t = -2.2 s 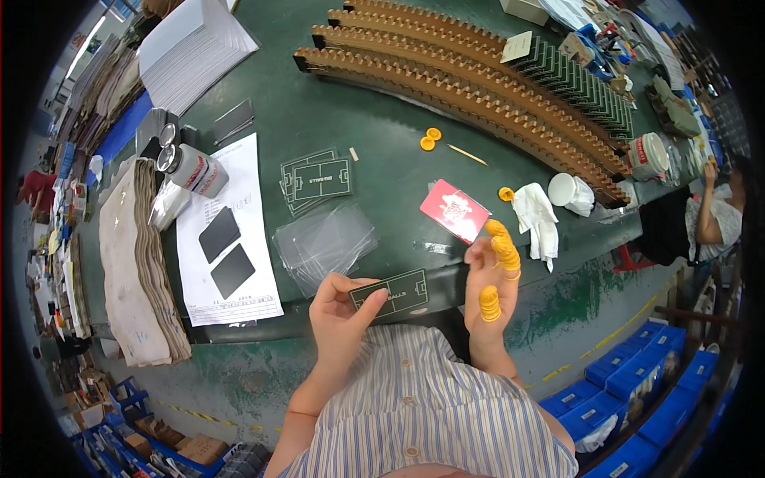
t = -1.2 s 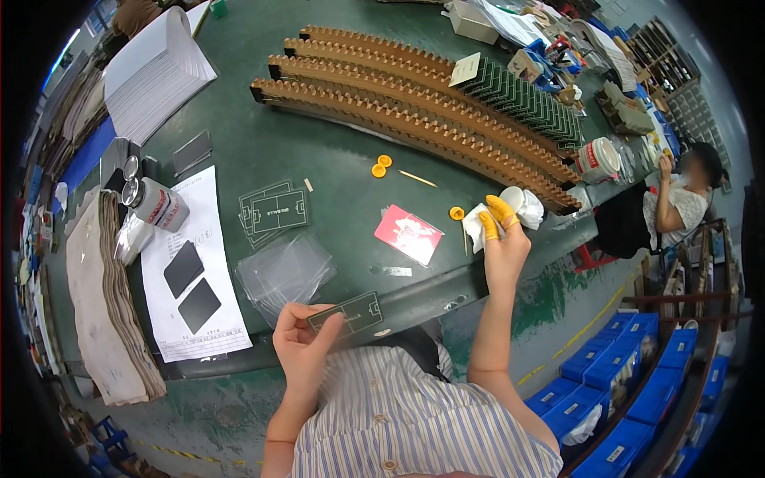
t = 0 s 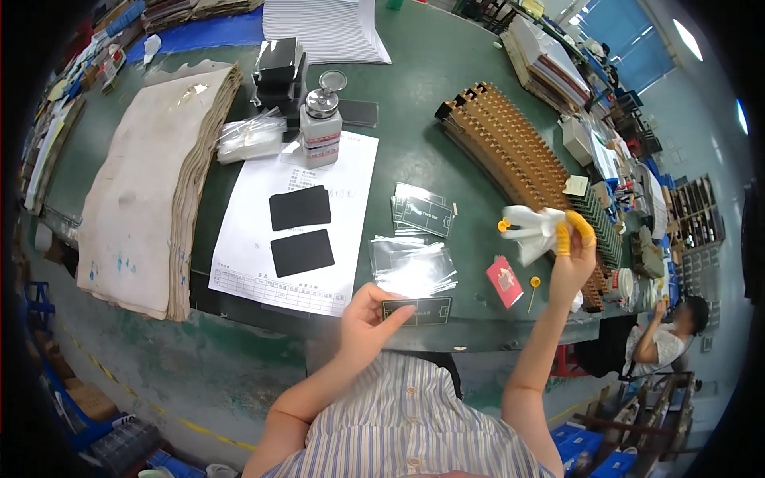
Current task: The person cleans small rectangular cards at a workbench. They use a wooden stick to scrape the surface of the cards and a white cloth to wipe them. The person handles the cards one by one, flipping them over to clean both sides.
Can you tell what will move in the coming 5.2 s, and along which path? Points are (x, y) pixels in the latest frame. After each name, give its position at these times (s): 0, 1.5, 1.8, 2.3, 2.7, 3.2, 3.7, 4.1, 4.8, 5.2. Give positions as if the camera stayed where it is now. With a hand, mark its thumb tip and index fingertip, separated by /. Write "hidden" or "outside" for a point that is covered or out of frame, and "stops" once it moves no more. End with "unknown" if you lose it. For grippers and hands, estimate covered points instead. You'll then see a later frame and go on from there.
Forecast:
green card with soccer field print: (417, 311) (385, 307) (386, 304) (412, 314) (442, 313) (423, 305) (404, 306) (371, 304) (350, 308) (371, 313)
white cloth: (533, 231) (472, 230) (472, 230) (472, 230) (472, 230) (457, 231) (481, 230) (404, 107) (327, 91) (409, 185)
left hand: (409, 313)/(395, 303) (374, 306)/(359, 302) (368, 302)/(353, 300) (405, 309)/(386, 304) (437, 307)/(424, 297) (422, 305)/(408, 284) (405, 307)/(388, 277) (371, 306)/(348, 279) (351, 308)/(326, 280) (372, 312)/(351, 280)
right hand: (562, 227)/(570, 215) (440, 399)/(392, 312) (496, 404)/(478, 317) (547, 294)/(563, 256) (494, 303)/(507, 275) (474, 213)/(478, 206) (486, 207)/(489, 208) (395, 115)/(390, 102) (353, 102)/(338, 101) (418, 207)/(405, 190)

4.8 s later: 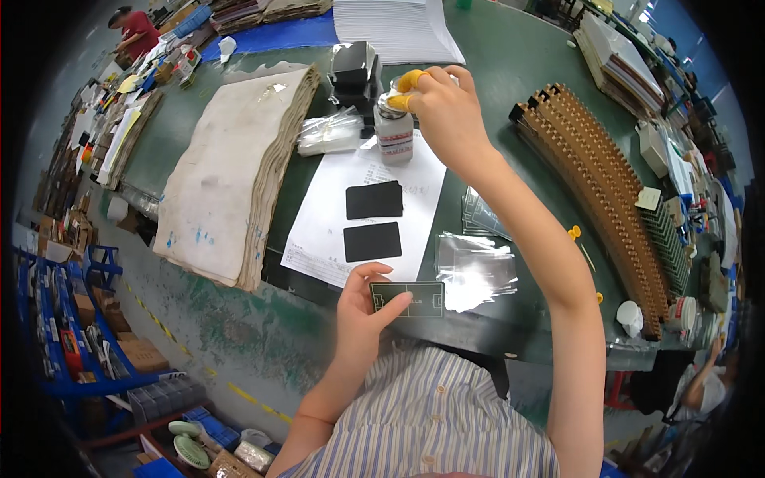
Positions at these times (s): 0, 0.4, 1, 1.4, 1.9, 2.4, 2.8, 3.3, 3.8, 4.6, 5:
green card with soccer field print: (408, 299) (427, 306) (455, 320) (458, 322) (460, 322) (463, 316) (460, 314) (457, 312) (455, 312) (456, 328) (468, 330)
white cloth: (396, 93) (470, 185) (522, 278) (524, 284) (531, 294) (542, 295) (540, 308) (539, 304) (535, 282) (531, 276) (518, 259)
left hand: (408, 298)/(389, 270) (427, 305)/(412, 273) (460, 319)/(444, 275) (461, 321)/(444, 275) (465, 319)/(449, 277) (467, 311)/(452, 274) unknown
right hand: (420, 104)/(407, 103) (478, 207)/(465, 190) (512, 317)/(504, 308) (511, 321)/(505, 315) (517, 329)/(512, 325) (528, 330)/(524, 325) (527, 344)/(519, 341) (527, 335)/(520, 334) (549, 280)/(547, 258) (551, 262)/(539, 256) (536, 268)/(539, 251)

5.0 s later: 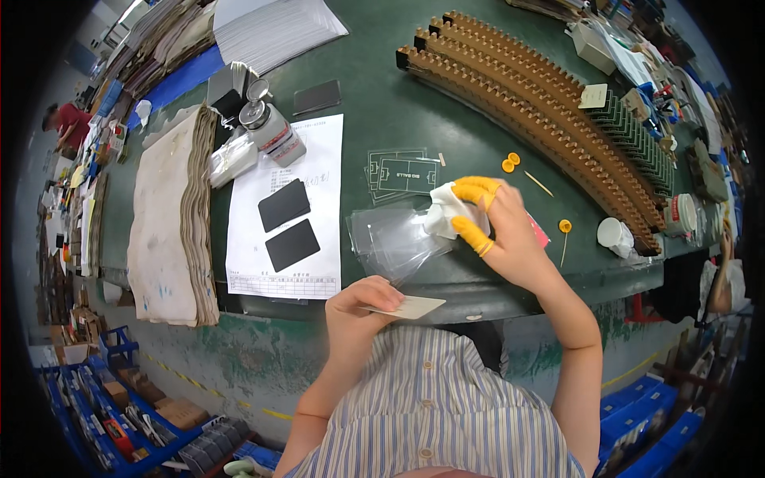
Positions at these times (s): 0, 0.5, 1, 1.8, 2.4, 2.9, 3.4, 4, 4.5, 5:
green card with soccer field print: (404, 307) (413, 297) (421, 294) (434, 296) (437, 293) (442, 293) (444, 293) (439, 292) (442, 292) hidden
left hand: (404, 313)/(388, 310) (413, 306)/(390, 299) (418, 302)/(400, 295) (426, 304)/(415, 303) (435, 301)/(419, 300) (441, 303)/(427, 301) stops
right hand: (462, 218)/(463, 198) (576, 215)/(516, 210) (592, 257)/(563, 235) (523, 247)/(530, 227) (523, 243)/(531, 225) (582, 257)/(565, 232) (522, 244)/(528, 225) (521, 243)/(529, 225) (573, 271)/(560, 237) (496, 324)/(499, 303)

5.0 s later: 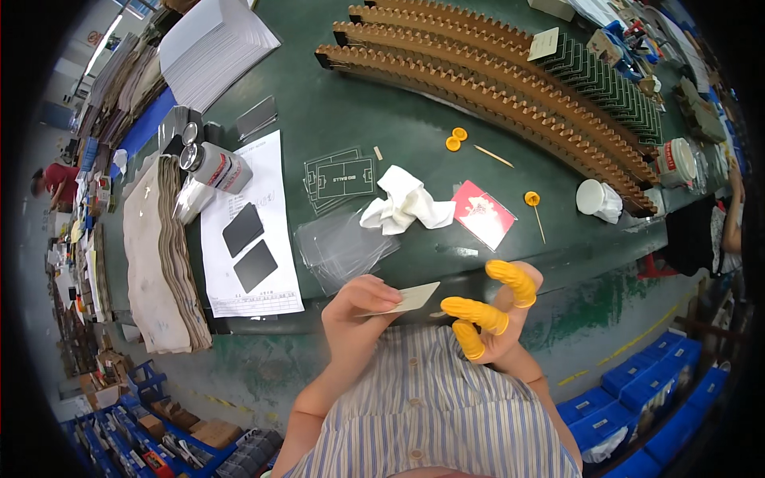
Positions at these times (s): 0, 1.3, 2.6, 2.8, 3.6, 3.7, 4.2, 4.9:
right hand: (451, 323)/(448, 302) (442, 318)/(442, 300) (435, 312)/(437, 292) (437, 310)/(440, 291) (443, 315)/(446, 288) (449, 315)/(450, 283) (443, 315)/(440, 288) (440, 314)/(439, 287)

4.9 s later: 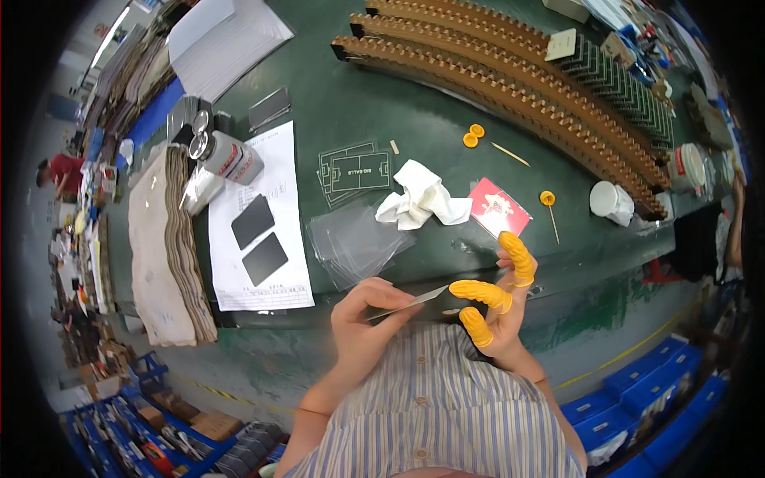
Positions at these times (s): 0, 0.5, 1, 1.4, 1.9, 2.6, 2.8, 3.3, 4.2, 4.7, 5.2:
left hand: (412, 310)/(403, 308) (409, 309)/(397, 306) (408, 309)/(397, 307) (407, 310)/(393, 308) (408, 310)/(394, 307) (407, 311)/(385, 307) (410, 313)/(389, 309) (415, 315)/(413, 282) (422, 316)/(417, 269) (422, 316)/(406, 270) (421, 312)/(407, 271)
right hand: (453, 312)/(454, 285) (442, 321)/(439, 295) (438, 321)/(434, 294) (436, 324)/(431, 296) unknown

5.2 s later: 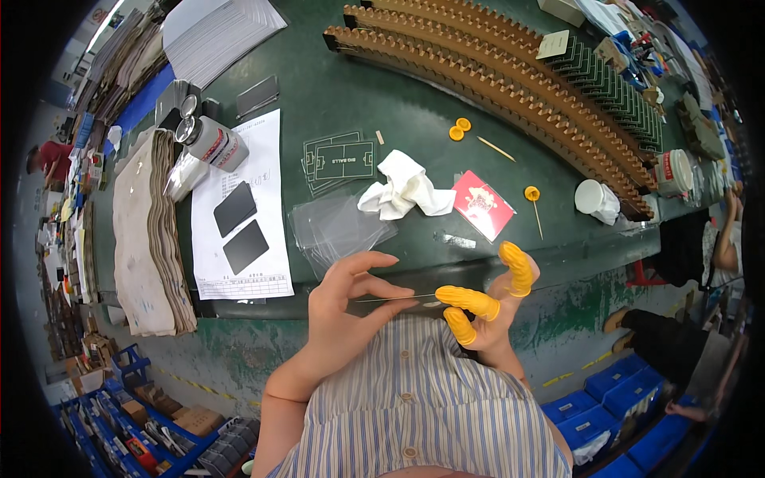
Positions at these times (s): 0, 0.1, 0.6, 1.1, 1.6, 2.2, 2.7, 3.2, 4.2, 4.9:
green card with soccer field print: (396, 298) (397, 297) (403, 302) (406, 306) (405, 311) (369, 299) (356, 289) (356, 282) (360, 289) (359, 289)
white cloth: (405, 188) (405, 188) (405, 188) (405, 188) (405, 188) (404, 186) (397, 193) stops
left hand: (403, 303)/(389, 260) (403, 303)/(390, 260) (414, 306)/(393, 257) (417, 308)/(397, 264) (418, 315)/(399, 271) (378, 300)/(356, 262) (357, 294)/(328, 263) (358, 288)/(335, 276) (358, 295)/(343, 276) (352, 296)/(341, 276)
right hand: (443, 311)/(445, 291) (444, 310)/(446, 290) (446, 313)/(453, 283) (442, 303)/(469, 259) (443, 275)/(476, 235) (424, 215)/(437, 177) (433, 203)/(431, 172) (422, 276)/(450, 222) (420, 300)/(423, 291) (411, 309)/(413, 296)

